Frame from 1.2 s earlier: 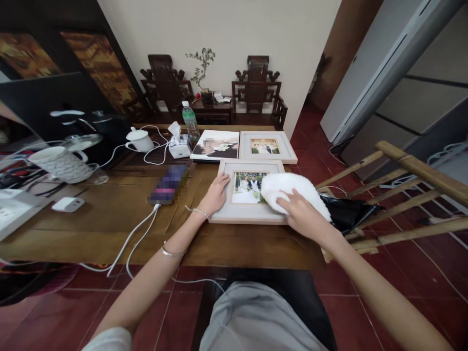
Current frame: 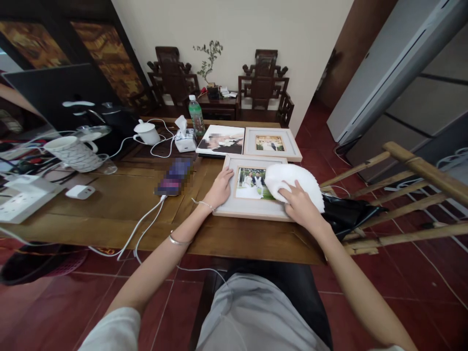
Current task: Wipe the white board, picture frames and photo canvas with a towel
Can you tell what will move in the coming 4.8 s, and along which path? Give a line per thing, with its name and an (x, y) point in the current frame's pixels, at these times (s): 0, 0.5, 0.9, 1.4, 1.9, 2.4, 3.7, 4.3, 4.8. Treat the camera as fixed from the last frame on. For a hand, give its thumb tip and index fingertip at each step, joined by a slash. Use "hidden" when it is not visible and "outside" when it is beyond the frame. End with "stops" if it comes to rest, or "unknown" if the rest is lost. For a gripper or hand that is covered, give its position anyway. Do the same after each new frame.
white folded towel: (293, 186) (295, 195) (294, 190) (258, 198) (289, 164) (283, 200) (281, 168) (281, 179) (286, 198)
right hand: (291, 202)/(276, 194) (296, 215)/(278, 206) (292, 206)/(275, 198) (254, 216)/(239, 212) (291, 182)/(275, 176) (277, 216)/(263, 213) (277, 184)/(264, 176) (279, 196)/(262, 187) (281, 215)/(262, 207)

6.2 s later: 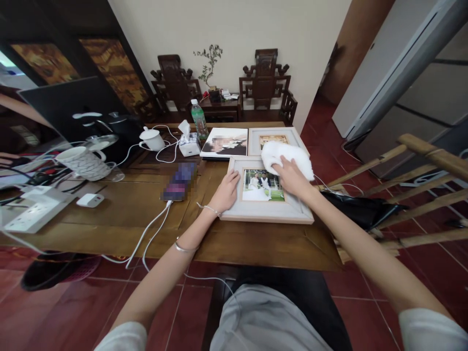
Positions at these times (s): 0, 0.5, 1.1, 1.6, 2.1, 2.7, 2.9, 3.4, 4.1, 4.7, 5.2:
white folded towel: (287, 160) (284, 211) (275, 170) (260, 191) (260, 181) (276, 198) (266, 199) (286, 202) (313, 187) (323, 205) (254, 157)
left hand: (234, 187)/(243, 176) (234, 186)/(241, 175) (237, 183)/(242, 175) (238, 177)/(240, 168) (235, 176)/(237, 166) (232, 185)/(241, 175) stops
right hand: (285, 178)/(270, 169) (284, 230)/(260, 226) (273, 185)/(255, 180) (254, 210)/(242, 207) (245, 199)/(238, 195) (259, 215)/(254, 217) (248, 215)/(246, 215) (265, 217)/(263, 218) (311, 207)/(295, 203) (317, 222)/(298, 217) (247, 170)/(240, 169)

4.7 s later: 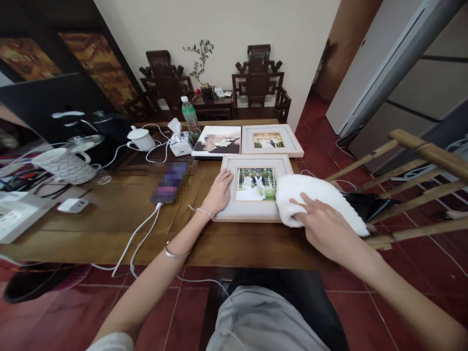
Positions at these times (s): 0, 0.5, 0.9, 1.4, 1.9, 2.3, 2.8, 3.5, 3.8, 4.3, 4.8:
white folded towel: (317, 203) (247, 155) (259, 154) (303, 174) (305, 185) (295, 164) (309, 197) (303, 193) (297, 162) (291, 192) (279, 161)
left hand: (225, 188)/(236, 175) (225, 188)/(237, 174) (223, 188)/(236, 175) (226, 187)/(236, 176) (226, 183)/(238, 177) (230, 181)/(237, 175) stops
right hand: (311, 220)/(292, 215) (240, 169)/(234, 168) (253, 167)/(246, 169) (301, 188)/(286, 188) (304, 204)/(288, 204) (287, 177)/(275, 174) (303, 215)/(284, 209) (301, 210)/(281, 205) (299, 183)/(280, 178) (289, 209)/(270, 205) (280, 179)/(263, 175)

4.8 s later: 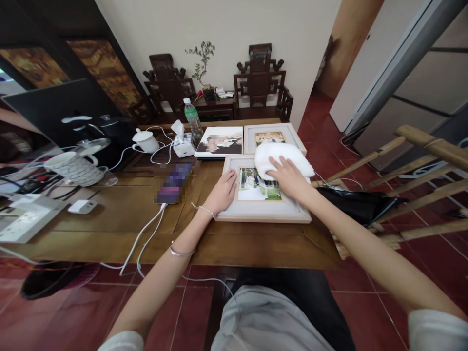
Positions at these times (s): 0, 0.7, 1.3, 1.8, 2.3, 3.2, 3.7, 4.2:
white folded towel: (282, 161) (288, 188) (287, 185) (289, 160) (293, 208) (289, 199) (281, 158) (286, 215)
right hand: (283, 179)/(266, 175) (286, 204)/(267, 197) (288, 201)/(267, 197) (287, 178)/(270, 174) (295, 228)/(267, 224) (283, 218)/(265, 214) (284, 178)/(264, 170) (291, 236)/(261, 234)

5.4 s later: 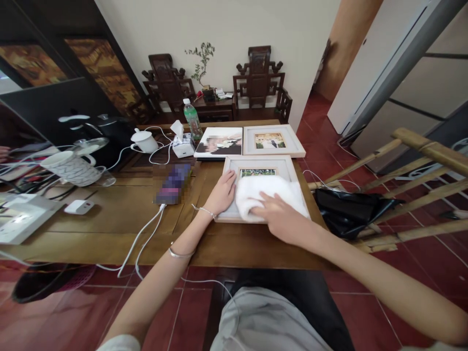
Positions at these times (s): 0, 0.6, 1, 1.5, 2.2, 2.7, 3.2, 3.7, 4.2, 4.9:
white folded towel: (270, 198) (275, 188) (268, 193) (268, 173) (253, 168) (273, 197) (260, 203) (300, 202) (303, 204) (309, 175)
right hand: (276, 217)/(250, 211) (275, 204)/(255, 201) (270, 210)/(248, 208) (268, 187)/(248, 185) (241, 183)/(235, 182) (268, 217)/(253, 217) (240, 221)/(237, 217) (277, 221)/(270, 219) (281, 222)/(275, 220) (306, 192)/(292, 192)

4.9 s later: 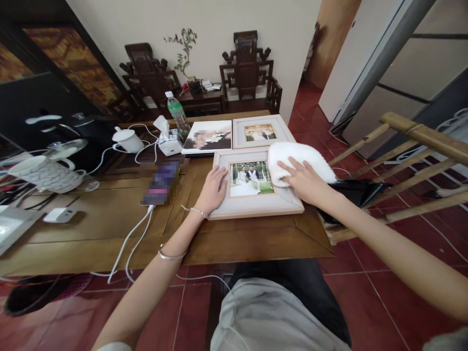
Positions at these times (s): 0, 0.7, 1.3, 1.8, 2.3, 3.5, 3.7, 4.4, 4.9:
white folded towel: (300, 165) (292, 155) (265, 146) (308, 176) (295, 152) (281, 174) (287, 201) (276, 165) (274, 180)
right hand: (297, 182)/(284, 183) (285, 168)/(270, 166) (257, 161)/(252, 164) (302, 193)/(289, 195) (292, 166)/(278, 168) (275, 192)/(264, 191) (285, 222)/(264, 220) (273, 182)/(261, 180) (273, 199)/(252, 194)

